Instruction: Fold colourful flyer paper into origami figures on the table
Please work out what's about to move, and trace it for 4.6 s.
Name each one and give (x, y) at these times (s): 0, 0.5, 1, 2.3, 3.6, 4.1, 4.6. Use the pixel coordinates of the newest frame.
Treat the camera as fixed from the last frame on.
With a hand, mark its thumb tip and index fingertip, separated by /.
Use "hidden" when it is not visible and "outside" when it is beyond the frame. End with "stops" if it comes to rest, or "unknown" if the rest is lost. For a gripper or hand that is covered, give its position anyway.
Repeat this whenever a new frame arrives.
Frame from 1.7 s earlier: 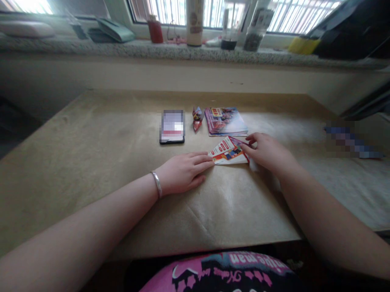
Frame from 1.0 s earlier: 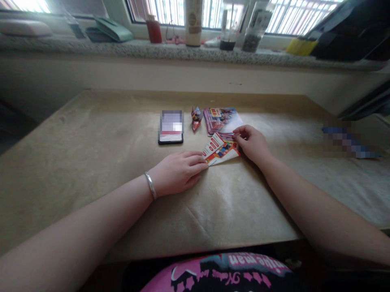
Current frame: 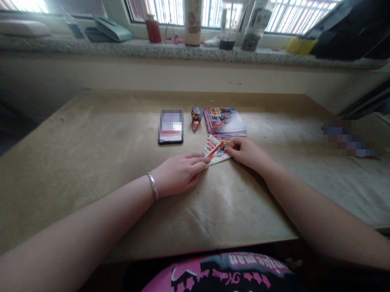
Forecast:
left hand: (199, 174)/(211, 169) (199, 173)/(213, 167) (200, 174)/(214, 166) (200, 174)/(212, 168) (203, 174)/(214, 167) (197, 175)/(210, 169) (191, 176)/(202, 175)
right hand: (225, 149)/(231, 154) (227, 148)/(231, 149) (219, 165)/(210, 166) (239, 154)/(231, 161) (225, 164)/(214, 166) stops

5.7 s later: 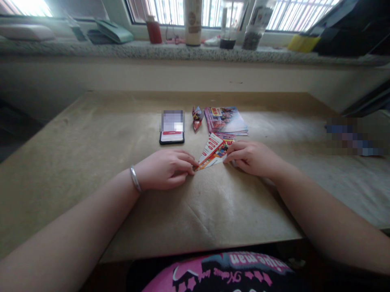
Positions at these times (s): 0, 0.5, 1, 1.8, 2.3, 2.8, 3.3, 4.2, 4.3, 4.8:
colourful folded flyer sheet: (216, 151) (218, 151) (217, 151) (213, 153) (211, 155) (210, 159) stops
left hand: (184, 174)/(195, 178) (186, 173)/(192, 178) (193, 167)/(202, 168) (197, 166)/(204, 163) (198, 168)/(207, 166) (198, 172)/(211, 160) (196, 166)/(204, 150) (194, 165)/(205, 143) (193, 165)/(202, 138) (188, 157)/(191, 161)
right hand: (234, 159)/(224, 164) (247, 153)/(239, 159) (230, 150)/(226, 146) (229, 150)/(231, 149) (231, 151)/(232, 152) (234, 157)/(235, 161) (236, 157)/(232, 161) (232, 165)/(217, 162) (232, 165)/(217, 160) (231, 164)/(219, 154)

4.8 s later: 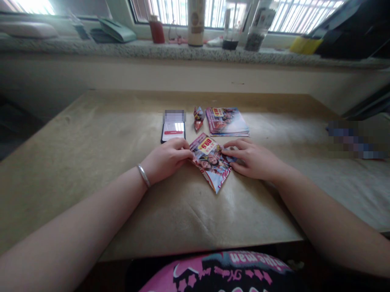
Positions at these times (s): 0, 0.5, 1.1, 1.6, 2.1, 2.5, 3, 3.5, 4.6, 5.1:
colourful folded flyer sheet: (210, 161) (210, 161) (209, 159) (207, 150) (205, 148) (205, 150) (206, 149) (208, 158) (206, 151) (205, 149)
left hand: (189, 156)/(193, 161) (184, 163)/(185, 166) (182, 163)/(178, 166) (179, 159)/(174, 163) (193, 156)/(177, 161) (188, 157)/(174, 162) (188, 160)/(188, 155) (192, 164)/(196, 160) (198, 177)/(204, 169) (195, 169)/(198, 171)
right hand: (232, 164)/(220, 154) (237, 165)/(222, 154) (235, 159)/(229, 160) (234, 156)/(233, 158) (220, 154)/(231, 158) (226, 156)/(234, 158) (229, 161)/(236, 163) (227, 176)/(224, 168) (222, 169)/(215, 166) (222, 169)/(216, 167)

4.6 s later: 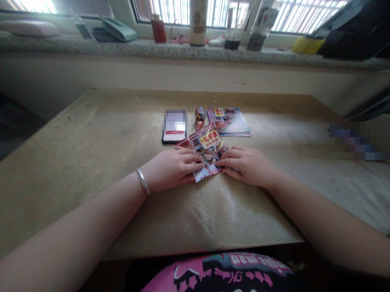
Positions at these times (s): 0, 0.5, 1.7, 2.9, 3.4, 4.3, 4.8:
colourful folded flyer sheet: (207, 152) (206, 149) (205, 147) stops
left hand: (199, 178)/(205, 169) (196, 170)/(199, 172) (195, 154)/(190, 157) (195, 166)/(199, 159) (198, 163)/(199, 157) (201, 164)/(203, 155) (205, 165)/(210, 157)
right hand: (223, 170)/(216, 166) (222, 170)/(217, 168) (222, 163)/(216, 162) (222, 161)/(218, 159) stops

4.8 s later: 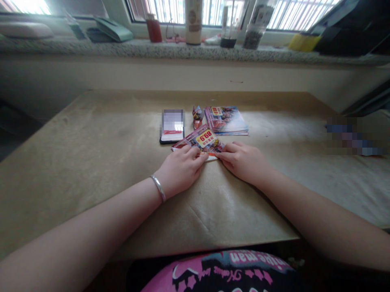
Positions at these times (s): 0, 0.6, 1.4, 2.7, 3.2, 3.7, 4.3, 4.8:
left hand: (204, 165)/(208, 156) (204, 166)/(208, 159) (204, 166)/(208, 158) (204, 166)/(207, 158) (204, 167)/(208, 158) (204, 167)/(208, 158) (204, 167)/(208, 159) (203, 175)/(209, 164)
right hand: (221, 159)/(215, 157) (236, 153)/(231, 153) (229, 158)/(221, 158) (238, 158)/(231, 159) (241, 157)/(236, 159) (225, 162)/(218, 162) (221, 165)/(206, 162) (225, 163)/(216, 164)

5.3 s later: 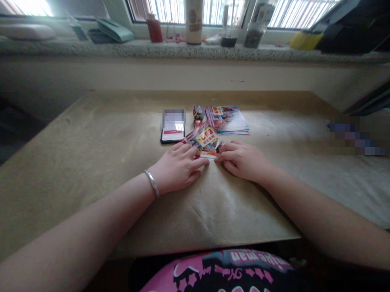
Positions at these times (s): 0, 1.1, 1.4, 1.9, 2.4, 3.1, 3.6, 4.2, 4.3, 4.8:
colourful folded flyer sheet: (205, 144) (202, 144) (202, 144) (202, 145) (202, 144) (203, 145) (204, 145) (205, 145) (206, 144) (214, 149)
left hand: (200, 171)/(207, 163) (186, 170)/(191, 171) (185, 169)/(189, 170) (181, 169)/(186, 173) (185, 172)/(195, 169) (184, 167)/(188, 171) (184, 167)/(188, 172) (193, 165)/(199, 158) (194, 164)/(200, 159) (195, 164)/(205, 164)

